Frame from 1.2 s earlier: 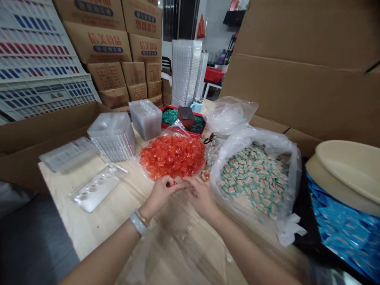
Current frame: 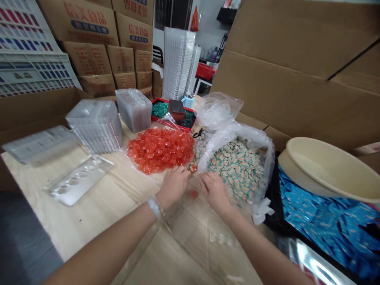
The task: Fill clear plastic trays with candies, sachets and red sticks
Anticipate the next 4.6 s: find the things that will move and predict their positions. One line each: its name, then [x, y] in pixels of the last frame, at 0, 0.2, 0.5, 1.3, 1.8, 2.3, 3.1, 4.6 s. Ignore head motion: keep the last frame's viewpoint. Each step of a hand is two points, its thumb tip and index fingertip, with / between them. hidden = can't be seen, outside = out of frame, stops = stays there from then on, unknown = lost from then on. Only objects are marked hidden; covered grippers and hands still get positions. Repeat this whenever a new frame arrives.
red wrapped candy: hidden hidden hidden [201, 210] [199, 232] [197, 233] [196, 198] [190, 200]
red wrapped candy: hidden hidden hidden hidden hidden hidden [179, 214] [186, 205]
left hand: [188, 181]/[191, 181] [188, 170]/[189, 171] [189, 170]/[192, 171] [200, 207]/[201, 210] [205, 226]/[200, 230] [197, 227]/[195, 237] [184, 214]/[186, 206] [191, 207]/[191, 202]
right hand: [200, 183]/[196, 178] [196, 169]/[193, 169] [198, 170]/[194, 169] [204, 208]/[201, 207] [207, 228]/[204, 231] [197, 225]/[200, 233] [196, 205]/[191, 201] [200, 216]/[193, 216]

